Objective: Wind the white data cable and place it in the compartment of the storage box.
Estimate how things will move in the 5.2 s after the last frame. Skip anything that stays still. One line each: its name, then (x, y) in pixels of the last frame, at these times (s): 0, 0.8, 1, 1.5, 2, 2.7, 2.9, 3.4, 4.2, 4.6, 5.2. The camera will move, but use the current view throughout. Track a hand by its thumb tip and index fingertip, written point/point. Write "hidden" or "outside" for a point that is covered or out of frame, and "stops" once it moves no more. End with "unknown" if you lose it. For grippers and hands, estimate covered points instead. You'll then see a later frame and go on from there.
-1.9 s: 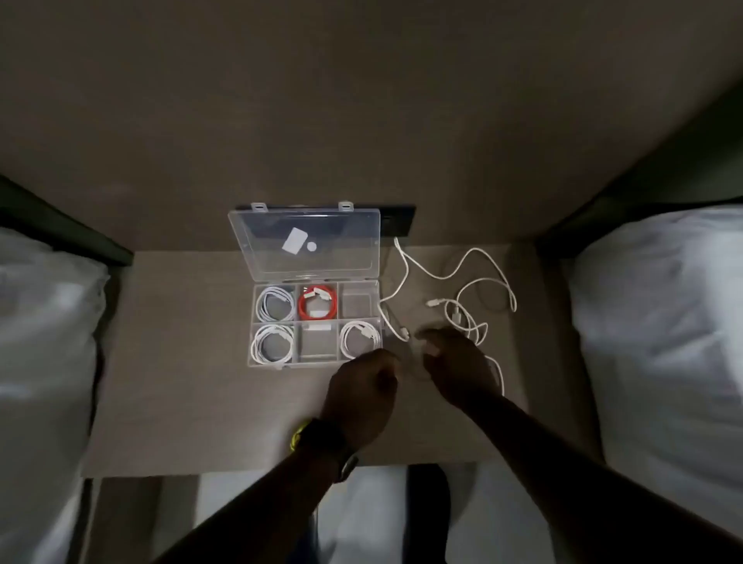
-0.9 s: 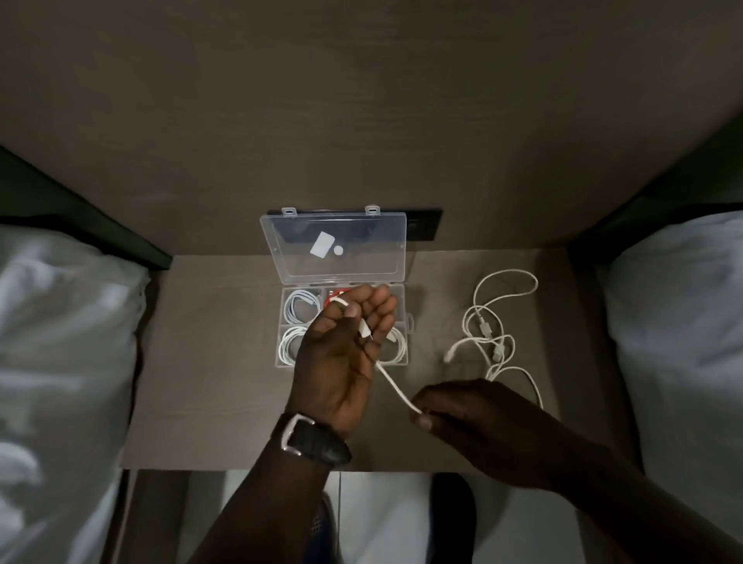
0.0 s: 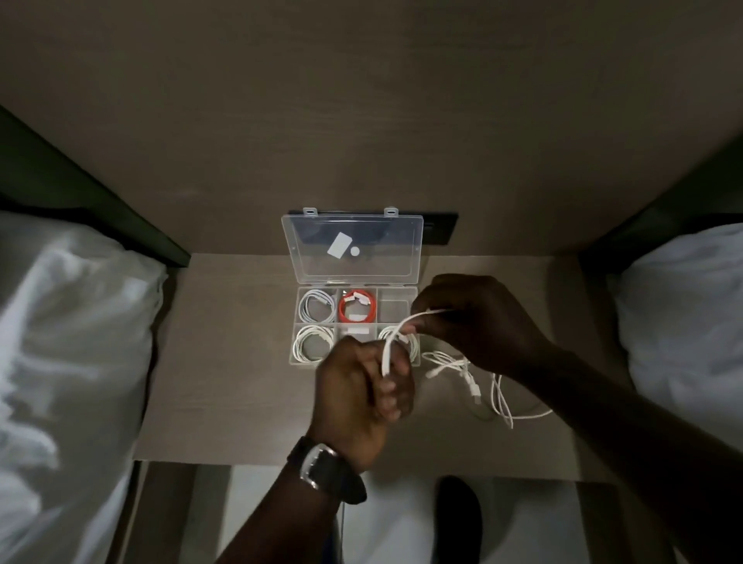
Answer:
white data cable: (395, 333) (364, 348) (330, 327) (352, 332) (383, 356) (374, 368) (383, 366) (374, 357) (355, 342) (355, 345) (360, 346)
left hand: (387, 352)/(415, 372) (323, 300)/(331, 297) (328, 307)/(342, 316) (327, 308)/(339, 292) (376, 337)/(397, 321) (368, 355)/(383, 347) (376, 352)/(389, 347) (363, 355)/(371, 351) (330, 354)/(324, 328) (356, 362)/(339, 327) (335, 345)/(341, 323)
right hand: (403, 322)/(412, 319) (376, 374)/(385, 385) (383, 390)/(383, 391) (379, 391)/(357, 381) (384, 357)/(379, 331) (366, 374)/(379, 356) (379, 360)/(390, 348) (370, 351)/(380, 338) (359, 340)/(372, 330) (363, 333)/(358, 329) (357, 331)/(353, 325)

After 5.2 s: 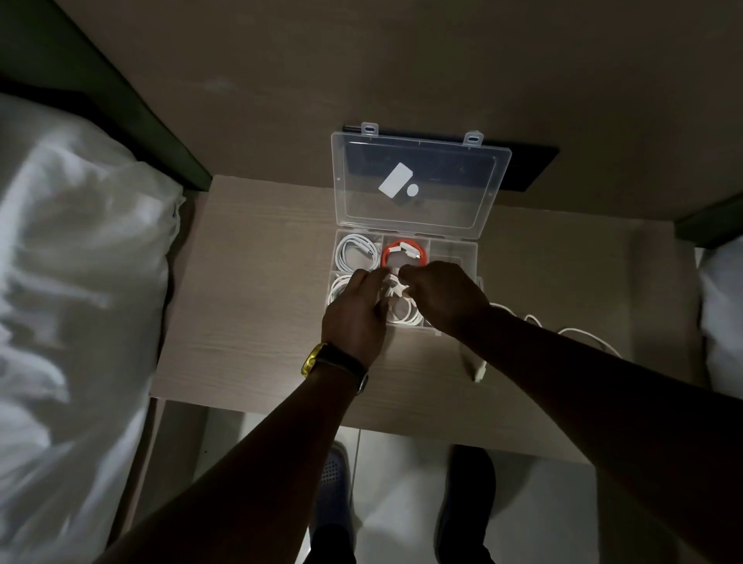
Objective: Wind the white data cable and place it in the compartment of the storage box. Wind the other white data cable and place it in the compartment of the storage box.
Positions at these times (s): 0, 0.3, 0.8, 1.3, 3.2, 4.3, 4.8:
white data cable: (403, 302) (400, 303) (397, 304) (402, 305) hidden (422, 306) (422, 306)
white data cable: (560, 331) (560, 331) (560, 331) (560, 331) (716, 292) hidden (669, 342)
left hand: (381, 298)/(390, 273) (382, 289)/(389, 273) (387, 312)/(390, 280) (386, 313)/(391, 292) (468, 251)/(494, 251) unknown
right hand: (407, 285)/(402, 277) (409, 310)/(408, 293) (419, 314)/(413, 294) (408, 319)/(421, 296) unknown

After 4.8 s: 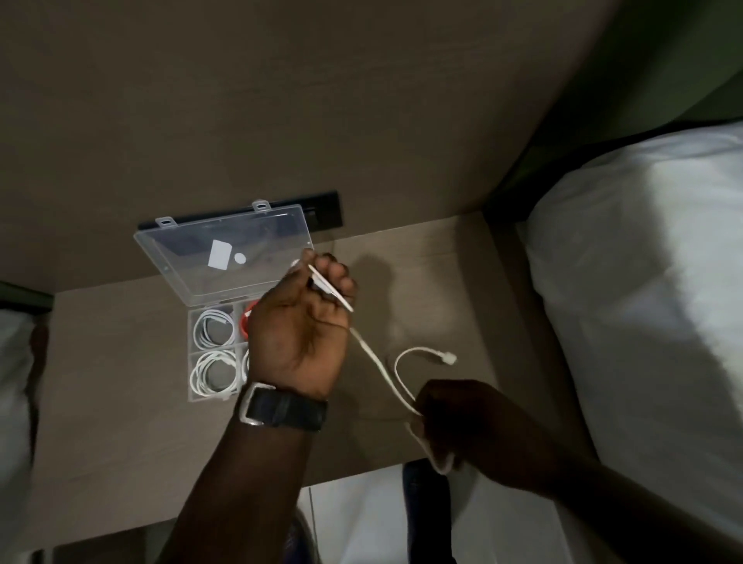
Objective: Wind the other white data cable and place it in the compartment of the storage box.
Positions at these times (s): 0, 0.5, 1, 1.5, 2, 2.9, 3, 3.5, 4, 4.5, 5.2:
white data cable: (374, 355) (454, 340) (359, 335) (324, 315) (361, 327) (321, 333) (336, 355) (366, 360) (324, 378) (325, 381) (310, 353)
left hand: (315, 263)/(314, 253) (436, 361)/(453, 402) (349, 294)/(365, 293) (310, 274)/(321, 268) (335, 313)/(338, 339) (338, 336)/(350, 310) (336, 341)/(352, 314) (377, 359)/(387, 366) (325, 379)/(331, 375) (323, 382)/(336, 369) (328, 372)/(340, 346)

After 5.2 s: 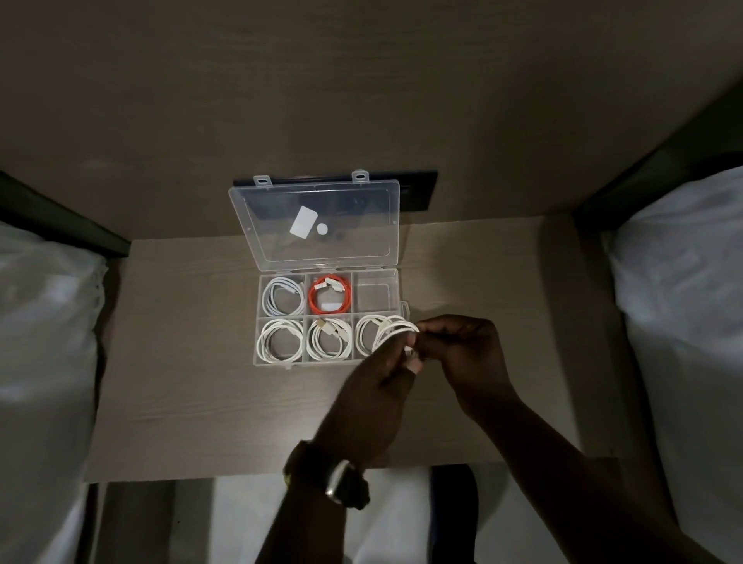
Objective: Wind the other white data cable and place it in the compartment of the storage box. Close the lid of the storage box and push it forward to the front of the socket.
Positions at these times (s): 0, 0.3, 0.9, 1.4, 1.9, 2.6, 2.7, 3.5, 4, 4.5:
white data cable: (397, 336) (399, 303) (374, 287) (375, 294) (375, 297) stops
clear plastic storage box with hinged lid: (327, 288) (327, 288) (327, 288) (328, 291) (330, 293) (330, 293) (330, 293) (332, 299) (334, 329) (340, 324)
left hand: (418, 359)/(430, 334) (348, 350)/(355, 326) (355, 292)/(360, 271) (354, 281)/(362, 270) (351, 281)/(359, 278) (365, 302)/(365, 302) (367, 297)/(365, 301) (237, 251)/(233, 243) (285, 373)/(273, 337) (296, 379)/(282, 341)
right hand: (406, 339)/(408, 329) (412, 294)/(420, 289) (379, 276)/(381, 270) (385, 280)/(386, 283) (384, 295)/(387, 287) (392, 295)/(393, 298) (392, 294)/(394, 301) (397, 208)/(393, 204) (388, 376)/(391, 349) (386, 374)/(385, 346)

